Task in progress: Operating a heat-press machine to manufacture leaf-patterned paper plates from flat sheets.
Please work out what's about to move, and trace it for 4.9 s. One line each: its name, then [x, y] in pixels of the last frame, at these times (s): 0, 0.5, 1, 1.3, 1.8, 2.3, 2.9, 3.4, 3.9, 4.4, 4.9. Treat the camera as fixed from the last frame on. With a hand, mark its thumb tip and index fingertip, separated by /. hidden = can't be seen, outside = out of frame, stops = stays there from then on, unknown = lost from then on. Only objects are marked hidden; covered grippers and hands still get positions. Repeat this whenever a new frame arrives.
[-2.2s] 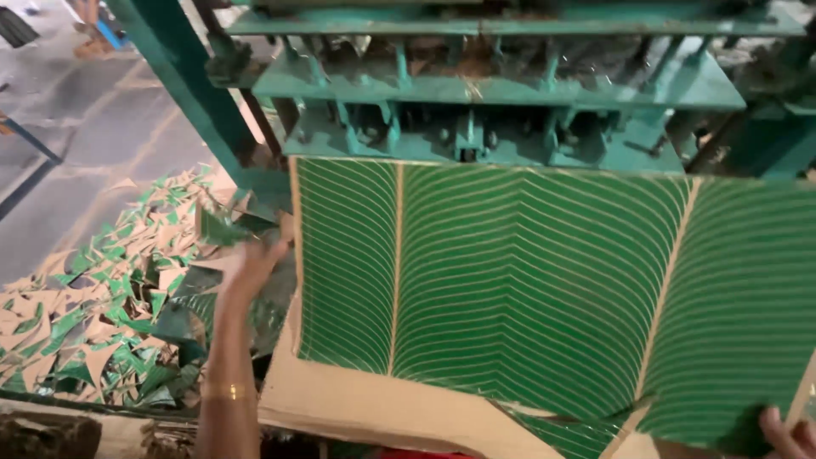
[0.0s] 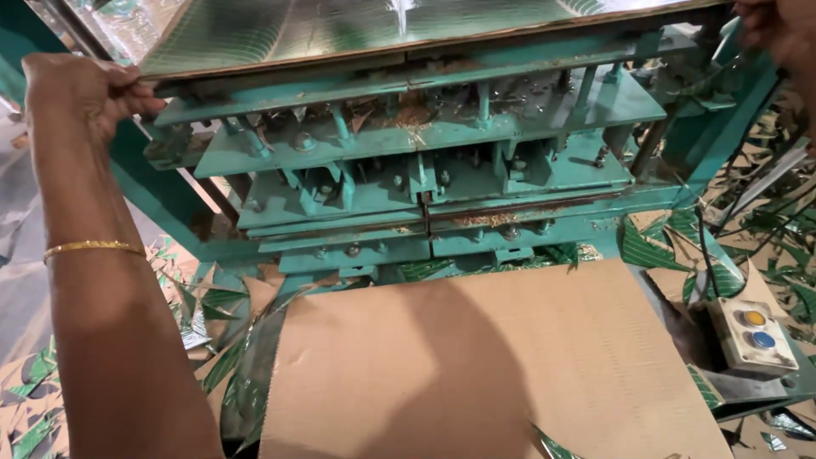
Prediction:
green leaf-patterned sheet: [408, 23] [380, 28] [352, 37] hidden hidden hidden hidden hidden hidden hidden hidden
stack of brown-backed leaf-print sheets: [478, 382] [478, 382] [478, 382] [478, 382] [478, 382] [478, 382] [478, 382] [478, 382] [456, 394] [449, 382] [443, 366]
left hand: [126, 59]/[126, 69] [118, 55]/[119, 68] [114, 75]/[108, 77] [340, 260]/[334, 255] [397, 320]/[369, 297] [402, 321]/[373, 299] [402, 319]/[373, 298] [313, 338]/[302, 343] [280, 400]/[289, 400] [277, 402]/[289, 390] [279, 355]/[280, 343]

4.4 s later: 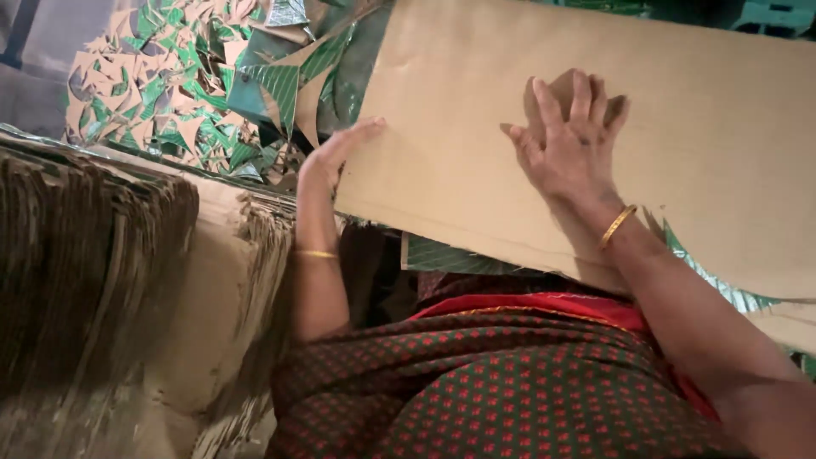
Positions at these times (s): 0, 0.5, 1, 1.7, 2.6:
stack of brown-backed leaf-print sheets: [606, 153] [600, 134] [599, 136] [633, 148] [759, 142]
left hand: [376, 126]/[384, 122] [386, 73]/[381, 67] [401, 80]/[377, 94] [369, 112]/[382, 120] outside
right hand: [514, 131]/[540, 80] [522, 96]/[544, 46] [523, 105]/[546, 56] [521, 121]/[542, 74] [666, 164]/[696, 119]

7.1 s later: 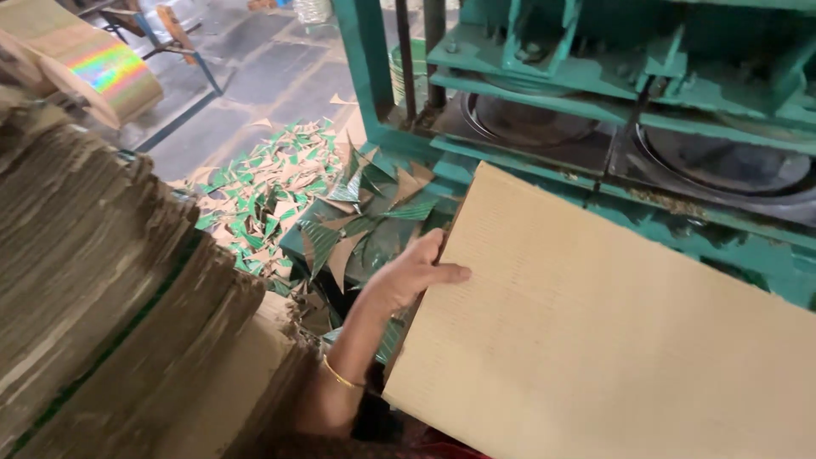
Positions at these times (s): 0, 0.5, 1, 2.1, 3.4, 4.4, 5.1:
stack of brown-backed leaf-print sheets: [612, 351] [710, 296] [652, 355] [643, 377] [626, 352] stops
green leaf-patterned sheet: hidden hidden [654, 344] [657, 362] [649, 258] [658, 159] [666, 160]
left hand: [465, 265]/[461, 248] [483, 211]/[494, 184] [442, 265]/[449, 245] [419, 268]/[412, 264] [422, 247]/[422, 226] [466, 122]/[469, 114] [463, 117]/[456, 106]

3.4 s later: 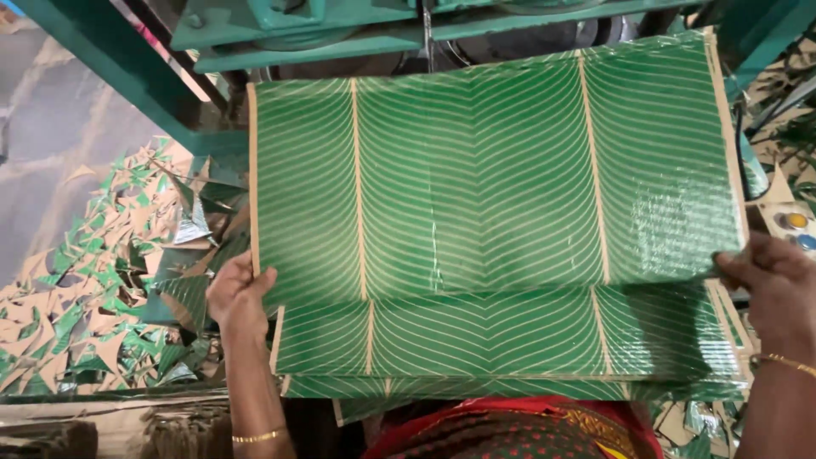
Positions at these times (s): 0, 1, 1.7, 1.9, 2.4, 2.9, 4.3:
green leaf-patterned sheet: [478, 179] [450, 65] [456, 64] [452, 61] [452, 61] [452, 61] hidden
left hand: [273, 271]/[261, 250] [251, 105]/[249, 96] [243, 103]/[230, 92] [275, 122]/[242, 116] [367, 216]/[352, 186] [364, 221]/[345, 193] [279, 165]/[252, 145]
right hand: [719, 258]/[721, 266] [684, 65]/[689, 63] [687, 74]/[678, 73] [679, 105]/[697, 86] [774, 244]/[815, 232] [756, 268]/[792, 259] [750, 234]/[781, 213]

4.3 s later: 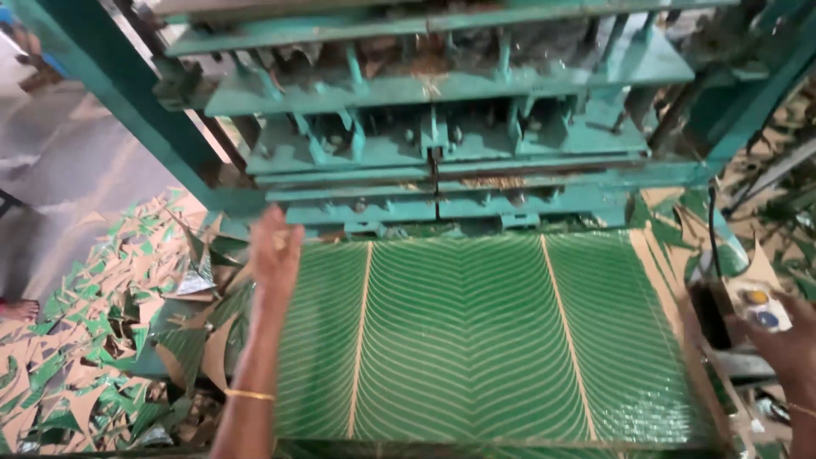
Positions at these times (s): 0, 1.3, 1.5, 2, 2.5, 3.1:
round green paper plate: hidden outside outside outside [380, 122] [503, 291]
left hand: [298, 231]/[276, 212] outside outside outside [459, 221]/[474, 209] outside
right hand: [730, 314]/[756, 296] [628, 42]/outside [618, 183]/[635, 156] [617, 324]/[618, 304] [658, 320]/[648, 271] [648, 344]/[612, 354]

